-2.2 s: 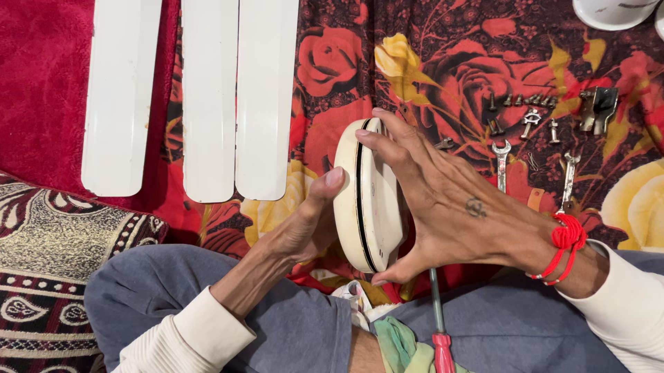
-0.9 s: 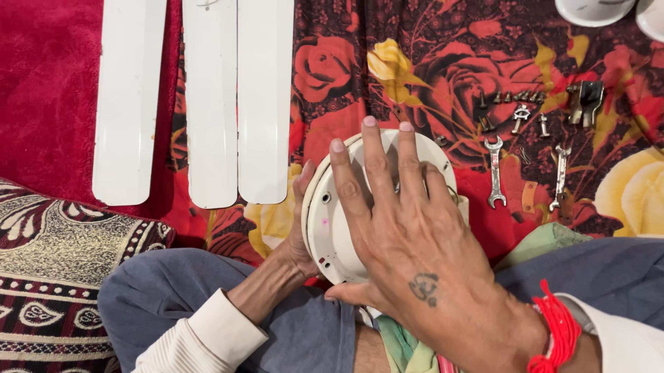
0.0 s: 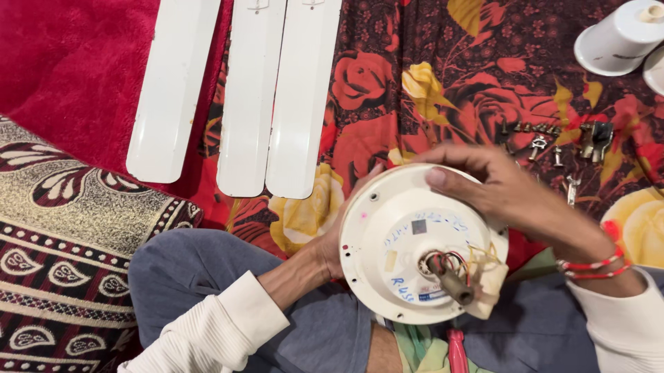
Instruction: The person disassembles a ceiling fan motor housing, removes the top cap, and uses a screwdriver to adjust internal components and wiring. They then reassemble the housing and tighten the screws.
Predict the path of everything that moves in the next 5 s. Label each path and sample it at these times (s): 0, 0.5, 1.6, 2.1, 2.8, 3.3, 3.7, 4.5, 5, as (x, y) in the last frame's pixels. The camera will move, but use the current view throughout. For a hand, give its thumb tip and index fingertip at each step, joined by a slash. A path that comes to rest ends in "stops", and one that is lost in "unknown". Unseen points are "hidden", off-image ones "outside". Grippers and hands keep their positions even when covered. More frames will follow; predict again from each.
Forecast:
round white fan motor housing: (422, 243) (415, 217) (408, 203) (407, 203) (409, 201) (415, 201) (411, 199) (411, 167) (399, 174)
left hand: (381, 166)/(436, 178) (350, 153)/(403, 185) (377, 157)/(399, 163) (371, 152)/(394, 167) (369, 152)/(394, 169) (370, 153)/(398, 169) (377, 155)/(399, 166) (395, 169)/(390, 144) (405, 178)/(398, 139)
right hand: (430, 174)/(414, 167) (455, 153)/(435, 172) (445, 155)/(433, 157) (442, 155)/(427, 157) (443, 153)/(432, 152) (446, 151)/(434, 153) (442, 149)/(430, 151) (456, 151)/(448, 125) (419, 169)/(414, 137)

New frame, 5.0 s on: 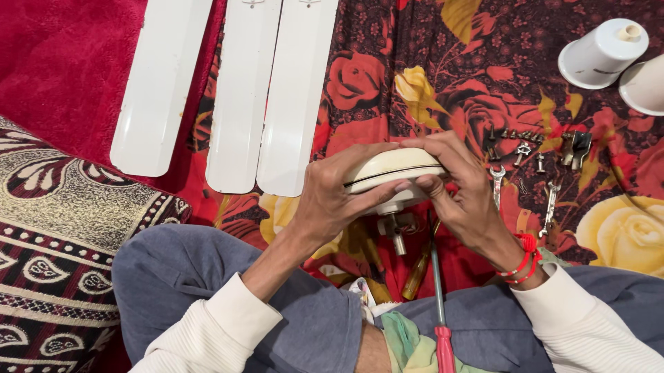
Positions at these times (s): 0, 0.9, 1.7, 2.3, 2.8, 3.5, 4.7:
round white fan motor housing: (394, 180) (395, 172) (390, 169) (406, 181) (414, 174) (398, 177) (397, 177)
left hand: (401, 185)/(395, 145) (401, 166)/(390, 132) (375, 158)/(369, 124) (398, 181)/(393, 147) (398, 172)/(395, 130) (362, 144)/(367, 135) (339, 151)/(356, 142)
right hand: (416, 176)/(410, 144) (437, 151)/(424, 134) (447, 155)/(427, 130) (436, 177)/(441, 121) (441, 167)/(443, 136) (454, 162)/(435, 140) (464, 171)/(451, 125)

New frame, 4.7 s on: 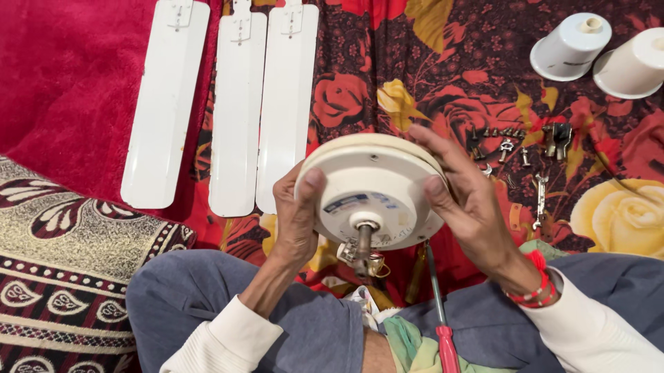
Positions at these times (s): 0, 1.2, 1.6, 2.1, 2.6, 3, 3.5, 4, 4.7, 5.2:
round white fan motor housing: (371, 192) (283, 144) (334, 153) (341, 155) (346, 149) (354, 151) (369, 161) (381, 154) (384, 160) (380, 168)
dark steel open-end wrench: hidden (415, 179) (434, 164) (449, 163) (469, 161) stops
left hand: (316, 174)/(336, 164) (210, 142)/(253, 127) (268, 142)/(305, 138) (280, 143)/(311, 136) (286, 140)/(318, 137) (299, 141)/(323, 141) (321, 143)/(339, 143) (332, 159)/(345, 154) (341, 171)/(341, 165) (325, 178)/(307, 149)
right hand: (425, 180)/(414, 140) (429, 160)/(427, 140) (447, 166)/(448, 157) (420, 154)/(412, 139) (414, 204)/(398, 187) (426, 189)/(422, 179) (496, 164)/(499, 155) (438, 157)/(435, 145) (440, 157)/(436, 142) (510, 130)/(505, 116)

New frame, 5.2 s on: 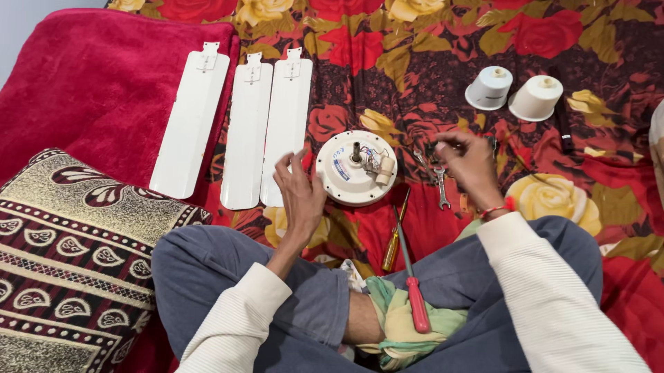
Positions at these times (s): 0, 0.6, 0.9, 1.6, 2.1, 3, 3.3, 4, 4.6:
round white fan motor housing: (356, 168) (356, 168) (356, 168) (361, 177) stops
small dark screw: hidden hidden hidden (426, 150) (417, 158) (396, 166) (400, 162) (393, 152) (391, 159)
left hand: (316, 178)/(305, 155) (324, 170)/(335, 154) (316, 159)/(320, 142) (326, 182)/(318, 168) (331, 189)/(318, 183) (335, 186)/(319, 188) (332, 192)/(323, 205) (331, 162)/(322, 145) (330, 166)/(324, 154)
right hand: (438, 146)/(435, 138) (441, 164)/(438, 153) (430, 171)/(423, 160) (428, 148)/(431, 146) (423, 158)/(418, 156) (403, 168)/(402, 162) (404, 163)/(403, 158) (399, 151)/(397, 147) (400, 159)/(395, 152)

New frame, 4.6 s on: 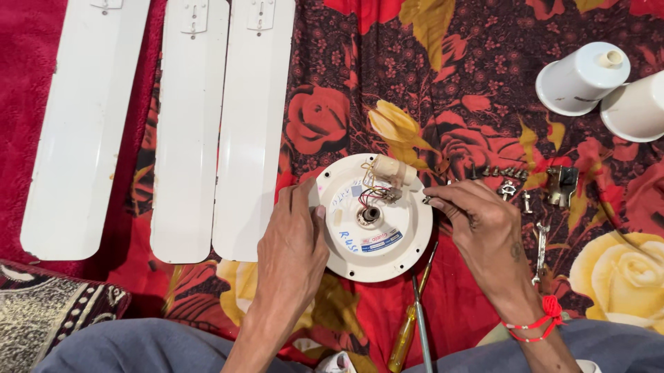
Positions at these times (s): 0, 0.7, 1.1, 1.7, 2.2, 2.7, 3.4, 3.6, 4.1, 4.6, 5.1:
right hand: (441, 202)/(434, 188) (438, 208)/(435, 192) (446, 207)/(443, 195) (439, 206)/(442, 195) (444, 211)/(443, 191) (436, 206)/(446, 194) (441, 210)/(442, 194) (442, 208)/(441, 194) (436, 212)/(436, 191) (437, 207)/(439, 190) (436, 203)/(443, 188)

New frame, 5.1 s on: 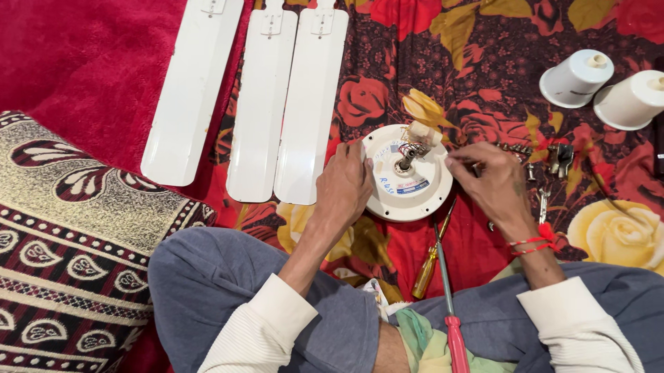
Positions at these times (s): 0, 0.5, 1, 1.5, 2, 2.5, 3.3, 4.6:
round white fan motor housing: (407, 173) (405, 173) (408, 173) (392, 175) (379, 188) (382, 181) (409, 176) (416, 176)
left hand: (369, 162)/(359, 143) (369, 162)/(358, 143) (374, 154)/(368, 137) (363, 149)/(356, 138) (353, 156)/(349, 147) (349, 157)/(347, 144) (376, 170)/(367, 140) (385, 169)/(377, 141)
right hand: (447, 159)/(453, 151) (445, 161)/(452, 155) (443, 163)/(451, 154) (443, 164)/(446, 159) (445, 168)/(446, 165) (425, 165)/(435, 161) (451, 164)/(453, 153) (458, 160)/(464, 156)

